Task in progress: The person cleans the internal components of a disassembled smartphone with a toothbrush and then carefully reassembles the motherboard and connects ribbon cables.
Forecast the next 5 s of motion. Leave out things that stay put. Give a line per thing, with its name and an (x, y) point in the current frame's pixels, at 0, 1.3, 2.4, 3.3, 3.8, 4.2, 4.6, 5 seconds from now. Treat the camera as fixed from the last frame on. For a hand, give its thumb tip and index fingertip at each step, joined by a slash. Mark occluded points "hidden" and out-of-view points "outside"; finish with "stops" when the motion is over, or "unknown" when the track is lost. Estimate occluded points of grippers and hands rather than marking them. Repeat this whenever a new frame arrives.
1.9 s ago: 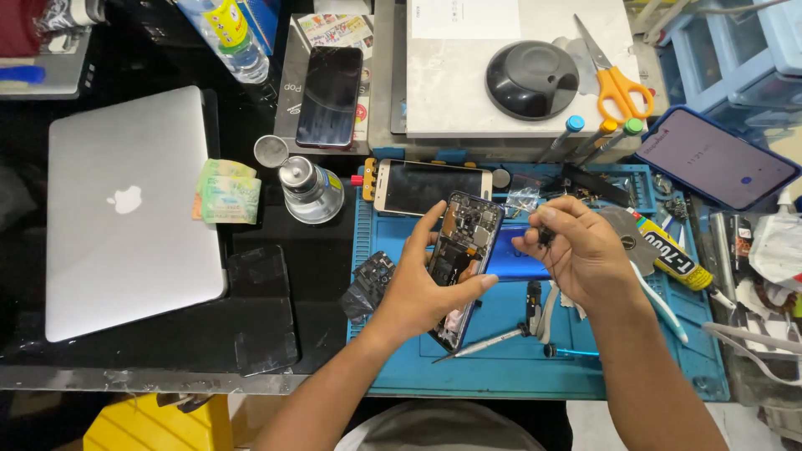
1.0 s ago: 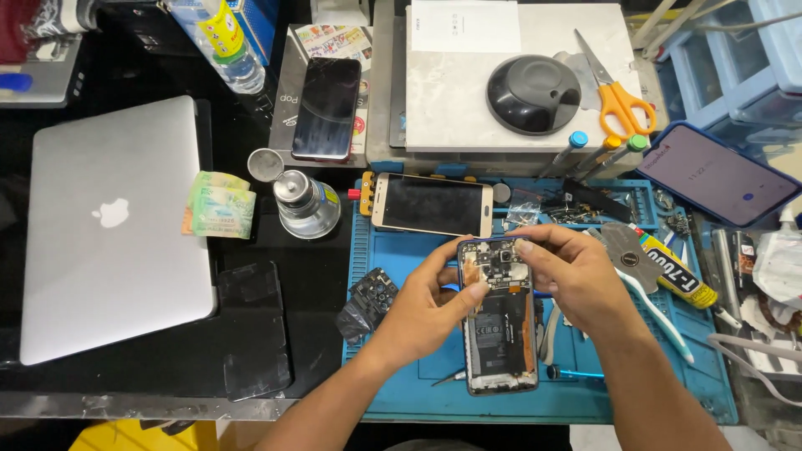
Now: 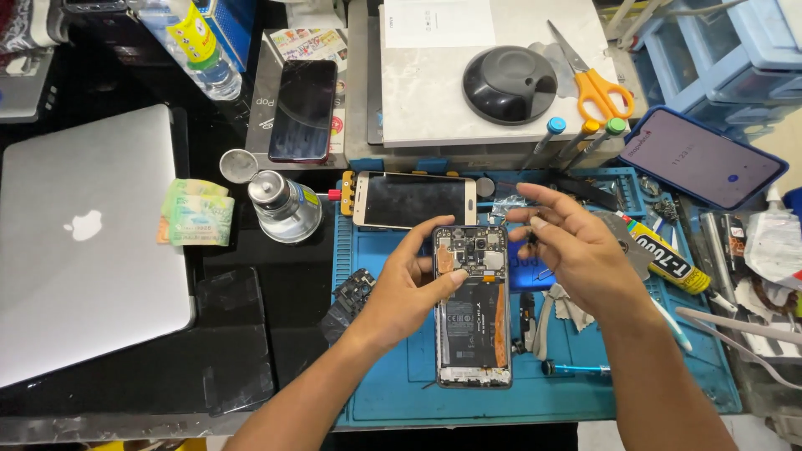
opened smartphone with exposed battery: (472, 306) (464, 292) (442, 230) (445, 245) (461, 275) (459, 278) (475, 290) (486, 309)
black ribbon flex cable: (487, 318) (480, 305) (461, 222) (465, 241) (479, 279) (476, 281) (482, 283) (492, 292)
small charging circuit board: (531, 246) (531, 243) (544, 224) hidden hidden hidden (542, 286) (535, 282)
left hand: (464, 279)/(456, 216) (453, 261)/(443, 206) (411, 234)/(369, 204) (415, 233)/(382, 196) (441, 250)/(426, 202) (435, 245)/(428, 216) (452, 256)/(458, 222) (494, 312)/(482, 289)
right hand: (537, 224)/(524, 187) (536, 232)/(523, 208) (535, 234)/(524, 210) (509, 294)/(506, 251) (505, 293)/(503, 267) (500, 341)/(481, 312) (504, 287)/(497, 281) (494, 273)/(489, 277)

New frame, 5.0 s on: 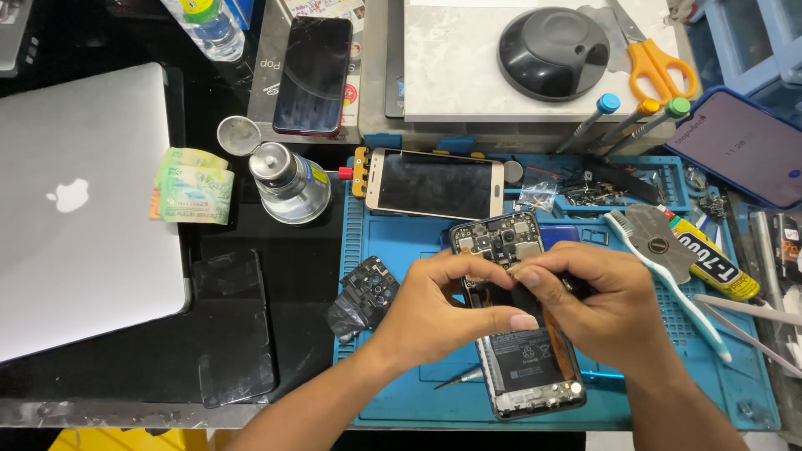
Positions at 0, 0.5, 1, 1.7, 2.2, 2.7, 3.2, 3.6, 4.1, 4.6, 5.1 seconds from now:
opened smartphone with exposed battery: (516, 316) (504, 311) (503, 309) (503, 310) (501, 300) (502, 296) (502, 303) (502, 305) (497, 299) (500, 308) (495, 302)
black ribbon flex cable: (524, 296) (517, 292) (514, 291) (514, 292) (515, 294) (518, 300) (523, 327) (523, 329) (519, 320) (521, 329) (510, 326)
small charging circuit board: (575, 287) (578, 288) (573, 290) (575, 291) (592, 278) (584, 285) (585, 280) (574, 280) (582, 285) (577, 279) (592, 282)
left hand: (527, 320)/(512, 291) (525, 310)/(505, 297) (522, 310)/(506, 297) (524, 310)/(507, 297) (519, 311)/(503, 288) (522, 319)/(510, 272) (495, 284)/(510, 271) (494, 285)/(511, 270) (491, 277)/(506, 261) (497, 289)/(515, 269) (490, 279)/(508, 270)
right hand: (526, 274)/(520, 277) (537, 276)/(514, 270) (531, 288)/(516, 275) (530, 290)/(518, 276) (533, 270)/(543, 258) (537, 274)/(533, 257) (528, 283)/(534, 265) (531, 280)/(535, 274) (530, 280)/(524, 256) (528, 284)/(532, 276) (551, 287)/(552, 281)

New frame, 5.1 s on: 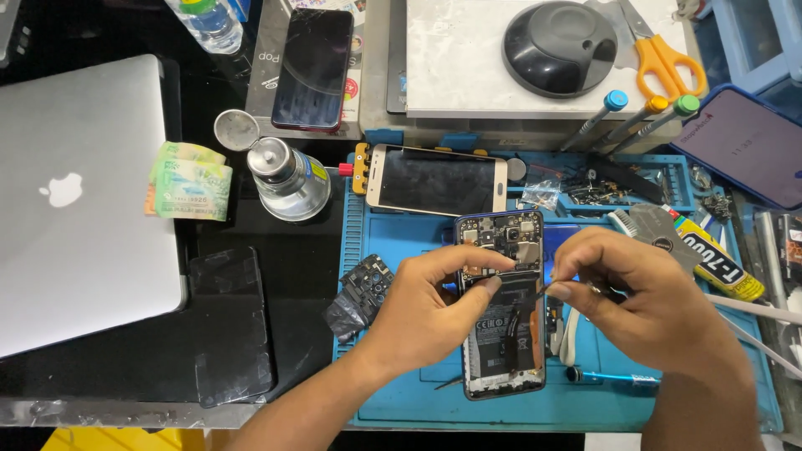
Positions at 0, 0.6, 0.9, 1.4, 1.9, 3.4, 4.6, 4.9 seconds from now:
opened smartphone with exposed battery: (501, 304) (413, 264) (423, 300) (455, 327) (472, 319) (461, 328) stops
black ribbon flex cable: (515, 328) (584, 262) (563, 267) (540, 269) (513, 282) (451, 263) (447, 268) (449, 275)
small charging circuit board: (600, 284) (710, 222) (685, 222) (649, 232) (596, 246) (492, 309) (527, 275) (527, 275)
left hand: (496, 280)/(514, 271) (407, 235)/(400, 191) (435, 274)/(435, 214) (476, 305)/(497, 263) (480, 315)/(499, 273) (467, 239)/(465, 233) (467, 243)/(471, 228) (470, 249)/(476, 234)
right hand: (557, 289)/(558, 283) (642, 205)/(648, 207) (621, 210)/(627, 209) (589, 223)/(579, 211) (552, 243)/(547, 230) (492, 316)/(489, 306) (666, 301)/(675, 275) (663, 294)/(666, 260)

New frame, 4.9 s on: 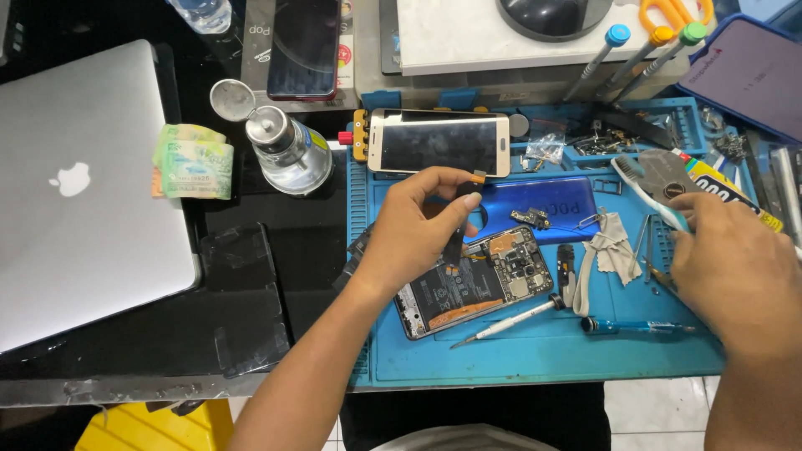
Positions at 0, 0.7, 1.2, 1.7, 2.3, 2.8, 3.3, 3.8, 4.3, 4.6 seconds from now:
black ribbon flex cable: (456, 228) hidden hidden hidden (468, 241) (478, 239) (489, 237) stops
light blue and white toothbrush: (680, 223) (347, 139) (315, 134) (321, 132) (395, 152) (597, 252) (598, 262) (579, 258) (579, 258) (607, 271)
left hand: (476, 199)/(481, 185) (467, 230)/(471, 246) (436, 217)/(443, 225) (448, 220)/(458, 221) (488, 209)/(487, 200) (491, 209)/(512, 197) (511, 235)/(512, 189) (515, 251)/(515, 211) (514, 244)/(514, 203) (518, 242)/(508, 206)
right hand: (677, 238)/(678, 205) (403, 168)/(341, 120) (393, 165)/(336, 132) (391, 166)/(332, 128) (497, 178)/(464, 132) (621, 295)/(607, 255) (604, 298)/(603, 265) (582, 292)/(584, 263) (586, 293)/(585, 262) (610, 309)/(617, 278)

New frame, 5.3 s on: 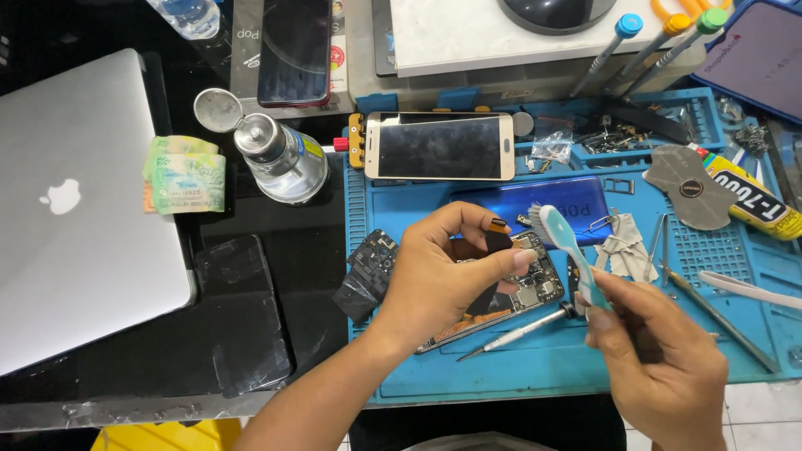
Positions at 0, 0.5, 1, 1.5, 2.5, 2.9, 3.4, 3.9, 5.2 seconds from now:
black ribbon flex cable: (491, 269) (508, 260) (523, 266) (528, 270) (520, 261) (523, 266) (522, 264) (515, 273) (497, 257)
light blue and white toothbrush: (591, 283) (612, 298) (612, 297) (622, 313) (594, 303) (631, 309) (600, 304) (629, 315) (588, 280)
left hand: (526, 257)/(506, 240) (546, 272)/(531, 251) (556, 292)/(552, 255) (557, 295)/(555, 264) (541, 279)/(542, 262) (547, 284)/(548, 257) (547, 283)/(552, 266) (526, 253)/(545, 252) (513, 234)/(531, 230)
right hand: (597, 314)/(601, 276) (612, 321)/(624, 287) (616, 318)/(624, 287) (622, 327)/(634, 304) (607, 325)/(610, 297) (638, 322)/(645, 300) (611, 322)/(610, 298) (630, 330)/(639, 304) (602, 300)/(605, 275)

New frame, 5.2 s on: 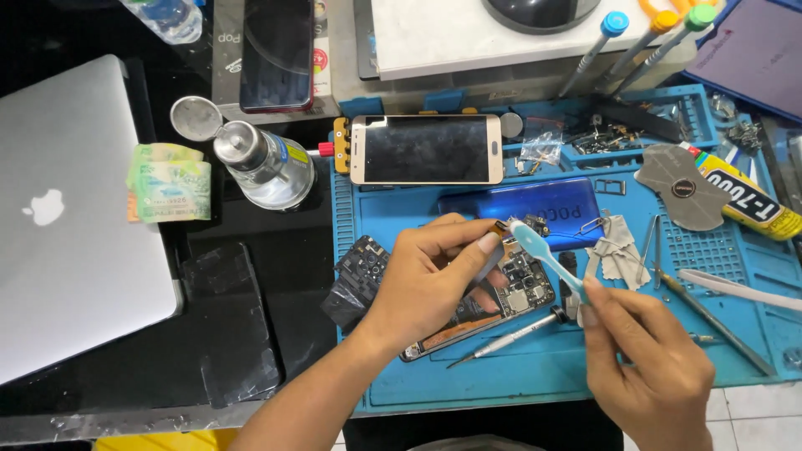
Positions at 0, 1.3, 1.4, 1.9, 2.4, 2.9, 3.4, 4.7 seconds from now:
black ribbon flex cable: (481, 266) (476, 271) (476, 274) (478, 269) (488, 272) (517, 257) (539, 277) (494, 269)
light blue and white toothbrush: (575, 286) (566, 259) (562, 257) (582, 263) (605, 275) (606, 274) (635, 253) (586, 271)
left hand: (497, 242)/(515, 237) (494, 233)/(511, 223) (496, 236)/(514, 226) (498, 237)/(514, 222) (503, 240)/(513, 229) (485, 225)/(480, 218) (524, 277)/(514, 250) (510, 273)/(536, 226)
right hand: (590, 306)/(592, 281) (595, 286)/(587, 254) (593, 285)/(585, 251) (610, 295)/(607, 260) (622, 310)/(629, 273) (582, 314)/(594, 257) (588, 280)/(576, 272) (596, 301)/(604, 260)

